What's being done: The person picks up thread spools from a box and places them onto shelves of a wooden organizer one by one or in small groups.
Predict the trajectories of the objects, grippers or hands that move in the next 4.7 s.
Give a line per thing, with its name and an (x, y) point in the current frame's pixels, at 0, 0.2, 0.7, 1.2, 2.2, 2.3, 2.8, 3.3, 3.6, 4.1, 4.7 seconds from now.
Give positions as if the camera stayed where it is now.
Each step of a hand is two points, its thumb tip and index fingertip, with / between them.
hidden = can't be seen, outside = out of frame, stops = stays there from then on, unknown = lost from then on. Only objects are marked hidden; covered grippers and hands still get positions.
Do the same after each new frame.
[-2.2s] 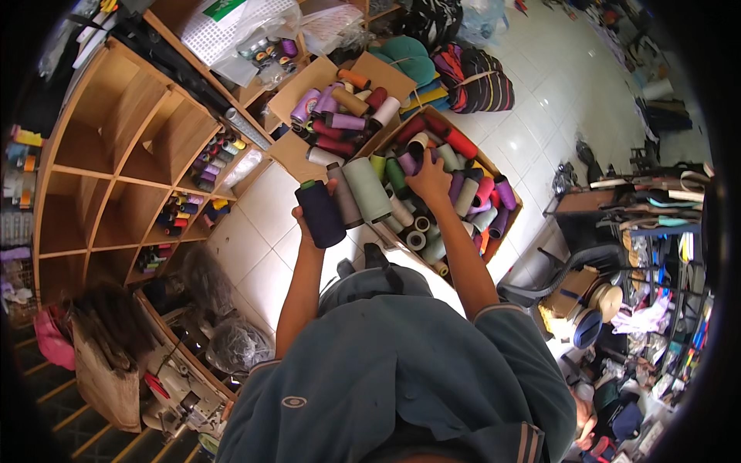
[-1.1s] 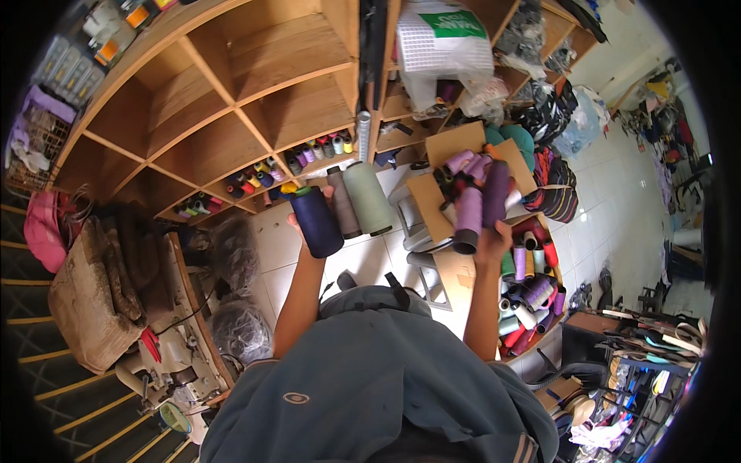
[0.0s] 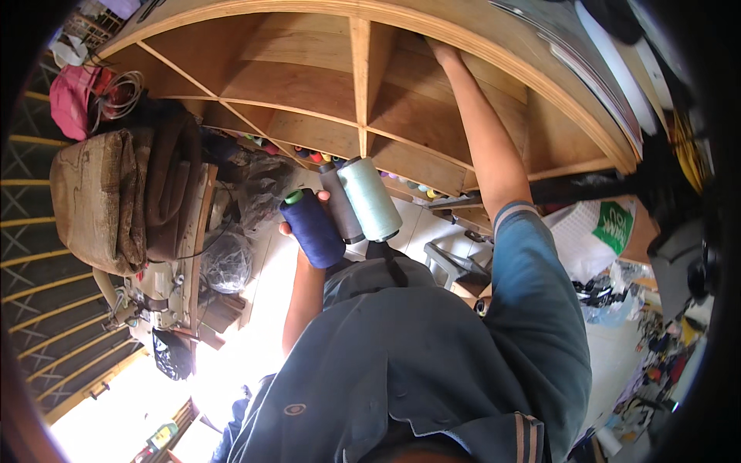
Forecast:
navy blue thread spool: (313, 229) (311, 218) (299, 197) (294, 183) (311, 189) (321, 184) (355, 165) (397, 120) (404, 135) (370, 158) (372, 151)
gray thread spool: (340, 203) (339, 191) (331, 175) (327, 165) (346, 171) (357, 168) (391, 151) (427, 118) (432, 136) (397, 154) (401, 146)
mint green thread spool: (370, 199) (366, 185) (358, 172) (357, 167) (376, 172) (387, 168) (421, 149) (445, 109) (459, 118) (409, 42) (409, 47)
left hand: (275, 231)/(309, 193) (275, 223)/(307, 184) (259, 196)/(300, 156) (255, 177)/(295, 142) (273, 181)/(313, 147) (283, 175)/(326, 145) (322, 152)/(360, 121) (387, 101)/(416, 86) (411, 123)/(431, 109) (366, 145)/(393, 127) (366, 134)/(396, 120)
right hand: (419, 17)/(427, 6) (415, 18)/(423, 7) (419, 29)/(431, 19) (406, 35)/(419, 27) (415, 41)/(437, 29) (431, 46)/(451, 36) (437, 44)/(447, 33) (461, 114)/(442, 111) (458, 124)/(461, 111) (396, 46)/(423, 23) (406, 41)/(418, 33)

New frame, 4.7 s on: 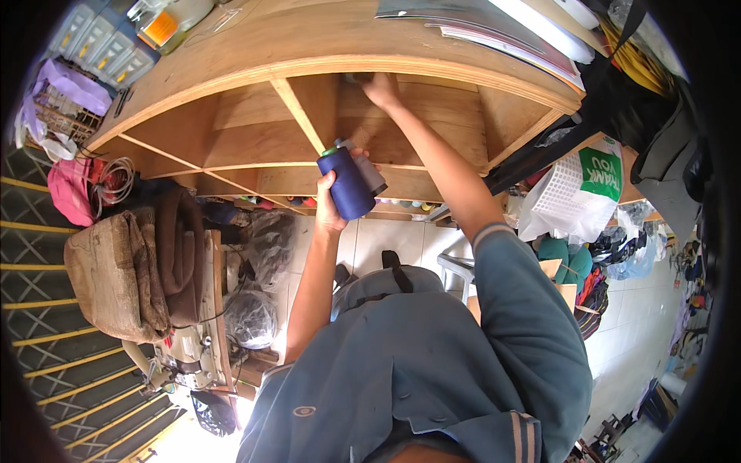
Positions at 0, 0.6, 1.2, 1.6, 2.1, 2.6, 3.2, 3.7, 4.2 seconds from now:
navy blue thread spool: (345, 184) (401, 117) (423, 121) (419, 111) (416, 111) (352, 83) (360, 79) stops
gray thread spool: (368, 172) (345, 98) hidden hidden hidden hidden (382, 67) stops
left hand: (333, 171)/(360, 150) (374, 109)/(359, 86) (380, 76)/(378, 66) (378, 73)/(376, 61) (386, 72)/(376, 59) (355, 172)/(345, 152) (348, 181)/(347, 166) (373, 145)/(382, 132) (511, 231)/(518, 220)
right hand: (353, 72)/(362, 61) (394, 141)/(403, 103) (413, 146)/(426, 109) (405, 131)/(423, 99) (398, 130)/(422, 100) (348, 95)/(371, 61) (384, 84)/(399, 61) (392, 107)/(403, 90) (481, 289)/(508, 267)

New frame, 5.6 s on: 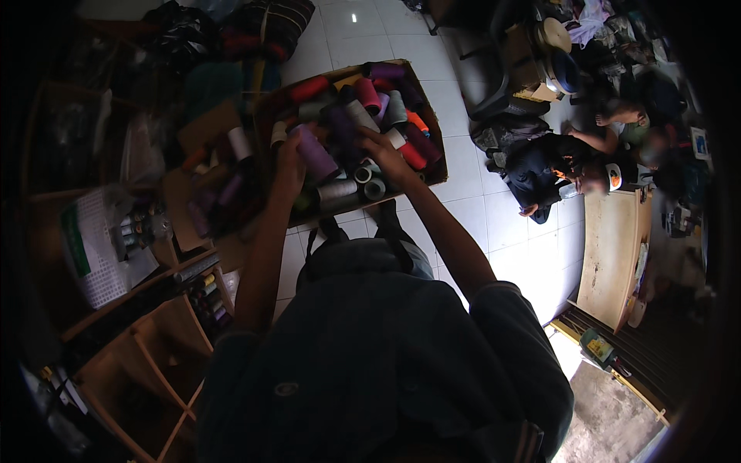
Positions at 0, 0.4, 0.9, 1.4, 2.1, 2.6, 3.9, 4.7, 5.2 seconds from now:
lavender thread spool: (315, 154) (335, 157) (348, 168) (343, 152) (352, 151) (327, 244) (229, 417) (199, 421) (188, 417)
dark violet thread spool: (343, 131) (352, 142) (358, 147) (354, 133) (364, 131) (336, 210) (212, 404) (182, 411) (172, 407)
magenta purple thread spool: hidden hidden hidden hidden hidden (338, 178) (199, 393) (170, 401) (160, 398)
dark purple thread spool: (388, 72) (388, 72) (388, 72) (382, 74) (399, 64) (365, 176) (165, 372) (132, 368) hidden
left hand: (299, 129)/(309, 130) (314, 133)/(340, 135) (319, 149)/(346, 146) (315, 135)/(344, 130) (321, 134)/(353, 116) (290, 245)/(319, 201) (225, 430)/(209, 417) (202, 432)/(182, 419) (188, 428)/(169, 413)
right hand: (359, 141)/(353, 127) (399, 130)/(398, 115) (410, 111)/(398, 92) (394, 90)/(384, 86) (397, 73)/(389, 73) (344, 138)/(338, 151) (163, 365)/(156, 356) (126, 373)/(116, 368) (130, 381)/(128, 372)

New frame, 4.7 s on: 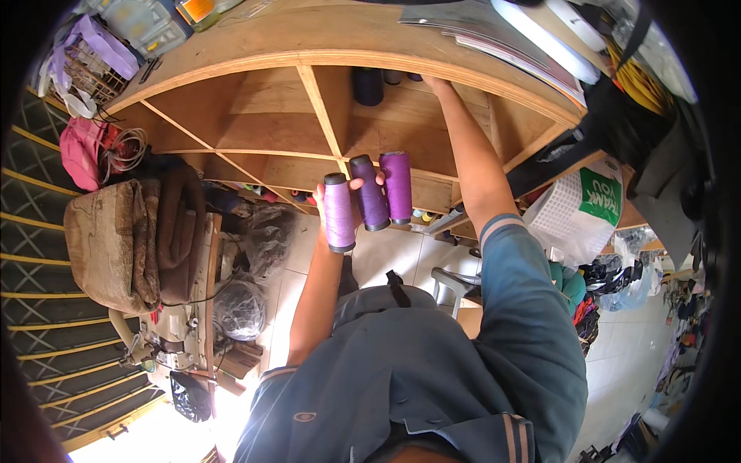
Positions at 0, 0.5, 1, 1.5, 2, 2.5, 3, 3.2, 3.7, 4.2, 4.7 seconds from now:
lavender thread spool: (338, 213) (344, 179) (361, 145) (354, 166) (351, 172) (378, 151) (379, 144) (370, 149) (365, 149) (391, 127) (395, 118)
dark violet thread spool: (369, 193) (373, 159) (393, 133) (377, 149) (373, 152) (404, 136) (449, 100) (440, 94) (429, 90) (430, 88) (421, 87)
magenta purple thread spool: (397, 188) (398, 153) (436, 105) hidden hidden hidden hidden hidden hidden hidden hidden
left hand: (308, 187)/(356, 181) (317, 149)/(367, 147) (338, 112)/(382, 109) (328, 136)/(373, 130) (324, 141)/(370, 135) (360, 113)/(408, 117) (357, 112)/(395, 114) (348, 116)/(386, 118) (343, 118)/(379, 119) (374, 91)/(402, 98) (379, 86)/(405, 93)
right hand: (412, 57)/(423, 46) (418, 78)/(422, 74) (440, 120)/(447, 116) (447, 58)/(462, 53) (436, 63)/(446, 51) (407, 142)/(410, 124) (441, 95)/(450, 88) (434, 82)/(442, 74) (426, 75)/(434, 69) (426, 73)/(428, 67) (415, 69)/(416, 70)

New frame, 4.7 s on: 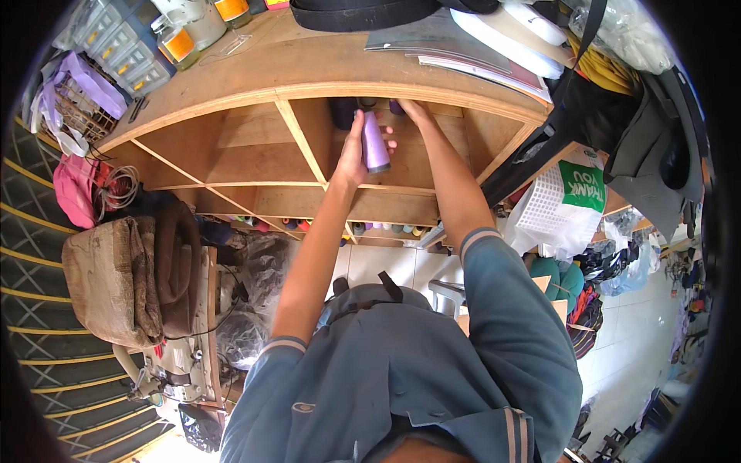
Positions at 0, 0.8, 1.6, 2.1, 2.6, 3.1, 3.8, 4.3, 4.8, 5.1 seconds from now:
lavender thread spool: (374, 140) (379, 124) (386, 123) (380, 123) (379, 121) (381, 123) (383, 122) (431, 105) (436, 93) (438, 93)
dark violet thread spool: (396, 106) (407, 99) (430, 81) (425, 84) stops
left hand: (356, 111)/(381, 115) (379, 97)/(375, 98) (398, 137)/(387, 123) (394, 136)/(381, 124) (396, 135)/(383, 122) (397, 137)/(384, 124) (397, 135)/(384, 124) (412, 135)/(397, 110) (400, 152)/(391, 139) (399, 152)/(391, 143)
right hand: (389, 90)/(391, 90) (397, 105)/(413, 89) (423, 81)/(439, 69) (379, 55)/(389, 43) (377, 49)/(386, 39) (367, 51)/(374, 44) (381, 56)/(386, 51) (424, 109)/(434, 100) (434, 81)/(440, 74) (424, 85)/(433, 77)

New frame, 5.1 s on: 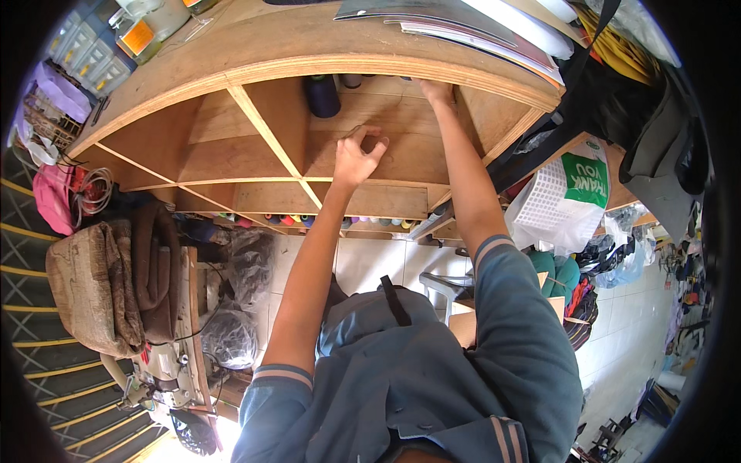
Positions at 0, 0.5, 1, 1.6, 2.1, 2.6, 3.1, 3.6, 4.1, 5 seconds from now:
mauve thread spool: hidden hidden hidden (503, 455) (503, 455) (505, 442) outside outside outside outside
light purple thread spool: hidden hidden hidden hidden hidden (504, 429) (505, 425) (505, 430) (501, 456) outside
left hand: (384, 140)/(376, 131) (388, 141)/(380, 134) (401, 191)/(400, 162) (457, 371)/(477, 362) (501, 435)/(512, 436) (494, 427)/(508, 430) (493, 425)/(513, 424) (500, 429)/(511, 431) (510, 456)/(519, 448) outside
right hand: (413, 67)/(424, 59) (421, 77)/(432, 68) (404, 186)/(418, 162) (476, 395)/(494, 394) (490, 452)/(498, 450) (497, 433)/(508, 432) (504, 462)/outside outside/(487, 462) outside/(461, 458) outside/(506, 455)

